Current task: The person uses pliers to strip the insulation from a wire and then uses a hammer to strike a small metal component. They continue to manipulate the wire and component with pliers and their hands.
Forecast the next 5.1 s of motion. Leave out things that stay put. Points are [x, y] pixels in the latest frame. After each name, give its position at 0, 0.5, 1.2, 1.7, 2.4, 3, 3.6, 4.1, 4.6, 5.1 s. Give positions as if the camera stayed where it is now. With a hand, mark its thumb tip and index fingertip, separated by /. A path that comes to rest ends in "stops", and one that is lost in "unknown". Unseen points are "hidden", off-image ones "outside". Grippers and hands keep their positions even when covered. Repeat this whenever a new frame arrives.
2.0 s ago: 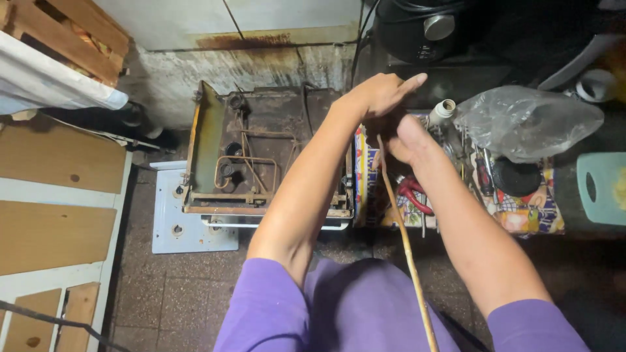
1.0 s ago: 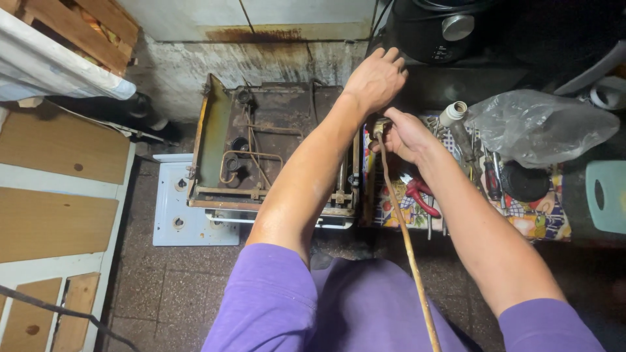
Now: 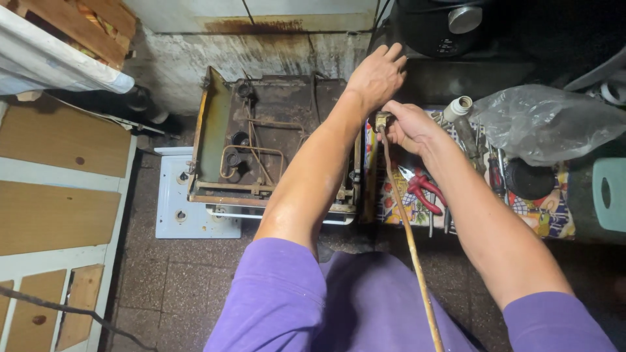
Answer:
metal gas burner with copper tube: [382, 122] [392, 116] [378, 176] [350, 210] [306, 210] [284, 236] [283, 256] [291, 268] [298, 271] [303, 276]
red-handled pliers: [418, 185] [418, 185] [418, 185] [409, 181] [370, 219] [306, 224] [308, 251] [320, 270] [330, 284] [333, 284]
left hand: [399, 81]/[396, 78] [392, 72]/[393, 64] [353, 189]/[351, 169] [340, 204]/[350, 202] [297, 208]/[301, 202] [269, 228]/[293, 215] [279, 233]/[299, 251] [285, 247]/[307, 264] [293, 251]/[313, 272] [299, 255]/[316, 273]
right hand: [381, 108]/[379, 114] [392, 103]/[384, 112] [388, 169]/[381, 168] [402, 200]/[411, 171] [371, 233]/[368, 208] [316, 231]/[305, 216] [315, 252]/[319, 254] [328, 276]/[328, 270] [334, 305]/[332, 277] [325, 295]/[331, 292]

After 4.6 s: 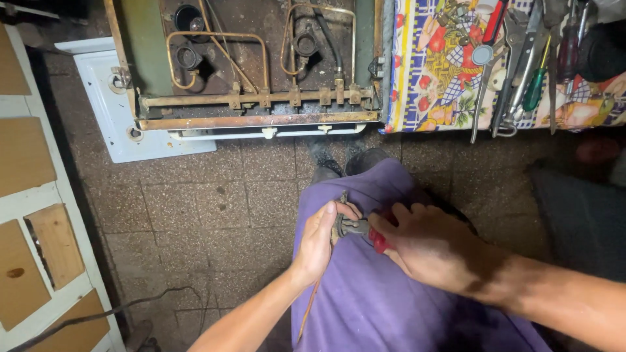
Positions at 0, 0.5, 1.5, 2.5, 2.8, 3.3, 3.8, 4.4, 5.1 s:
metal gas burner with copper tube: [339, 226] [343, 228] [317, 229] [345, 232] [346, 229] [342, 227] [342, 225] [344, 223] [330, 213]
red-handled pliers: [378, 233] [384, 235] [403, 257] [393, 233] [393, 229] [389, 225] [384, 226] [384, 234] [383, 212]
left hand: [331, 205]/[355, 222] [334, 204]/[358, 221] [297, 206]/[325, 201] [339, 212]/[367, 209] [341, 208]/[369, 209] [347, 200]/[361, 200] [334, 192]/[364, 223] [342, 189]/[367, 221] [323, 178]/[353, 209]
right hand: [383, 253]/[376, 222] [377, 249]/[378, 239] [411, 277]/[389, 237] [393, 243]/[374, 213] [396, 239]/[373, 210] [386, 250]/[376, 212] [385, 256]/[375, 216] [378, 256]/[375, 223] [388, 240]/[368, 203]

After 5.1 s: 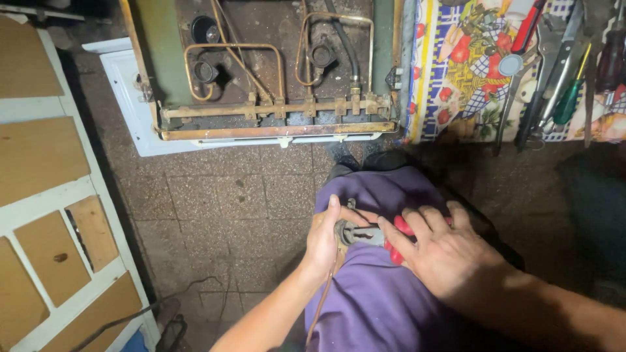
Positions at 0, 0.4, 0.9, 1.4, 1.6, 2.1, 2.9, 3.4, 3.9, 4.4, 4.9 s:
metal gas burner with copper tube: [342, 234] [346, 240] [349, 243] [353, 244] [354, 245] [357, 244] [345, 240] [335, 241] [353, 239] [378, 235] [380, 238]
red-handled pliers: [394, 237] [390, 241] [392, 246] [394, 248] [394, 251] [398, 259] [392, 254] [472, 207] [513, 105] [440, 237] [430, 232]
left hand: [336, 199]/[365, 230] [338, 203]/[368, 230] [342, 205]/[373, 234] [347, 211]/[378, 238] [351, 210]/[380, 239] [353, 208]/[380, 242] [340, 210]/[375, 237] [296, 215]/[340, 204] [331, 211]/[354, 192] [378, 208]/[401, 200] [387, 204]/[407, 201]
right hand: [399, 261]/[381, 223] [395, 259]/[372, 222] [401, 261]/[383, 227] [403, 269]/[392, 234] [396, 270]/[393, 236] [393, 276]/[394, 243] [393, 280]/[386, 236] [475, 231]/[464, 197] [497, 120]/[514, 90] [468, 243]/[435, 215] [449, 239]/[419, 205]

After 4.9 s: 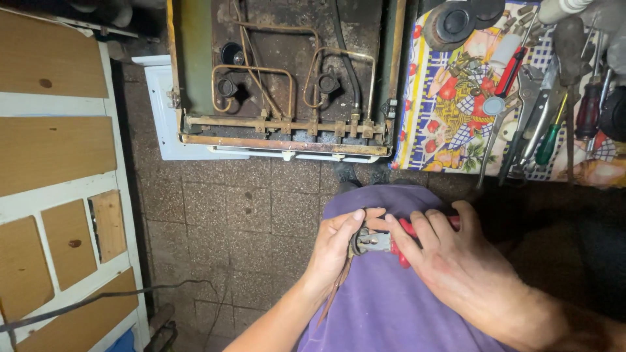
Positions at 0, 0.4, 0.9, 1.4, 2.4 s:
red-handled pliers: [400, 241] [396, 239] [394, 246] [390, 252] [392, 258]
left hand: [363, 211]/[385, 212] [364, 209]/[384, 216] [351, 204]/[383, 223] [349, 209]/[381, 237] [346, 213]/[380, 241]
right hand: [417, 249]/[392, 215] [408, 251]/[388, 214] [413, 256]/[397, 227] [401, 264]/[396, 242] [407, 269]/[398, 246]

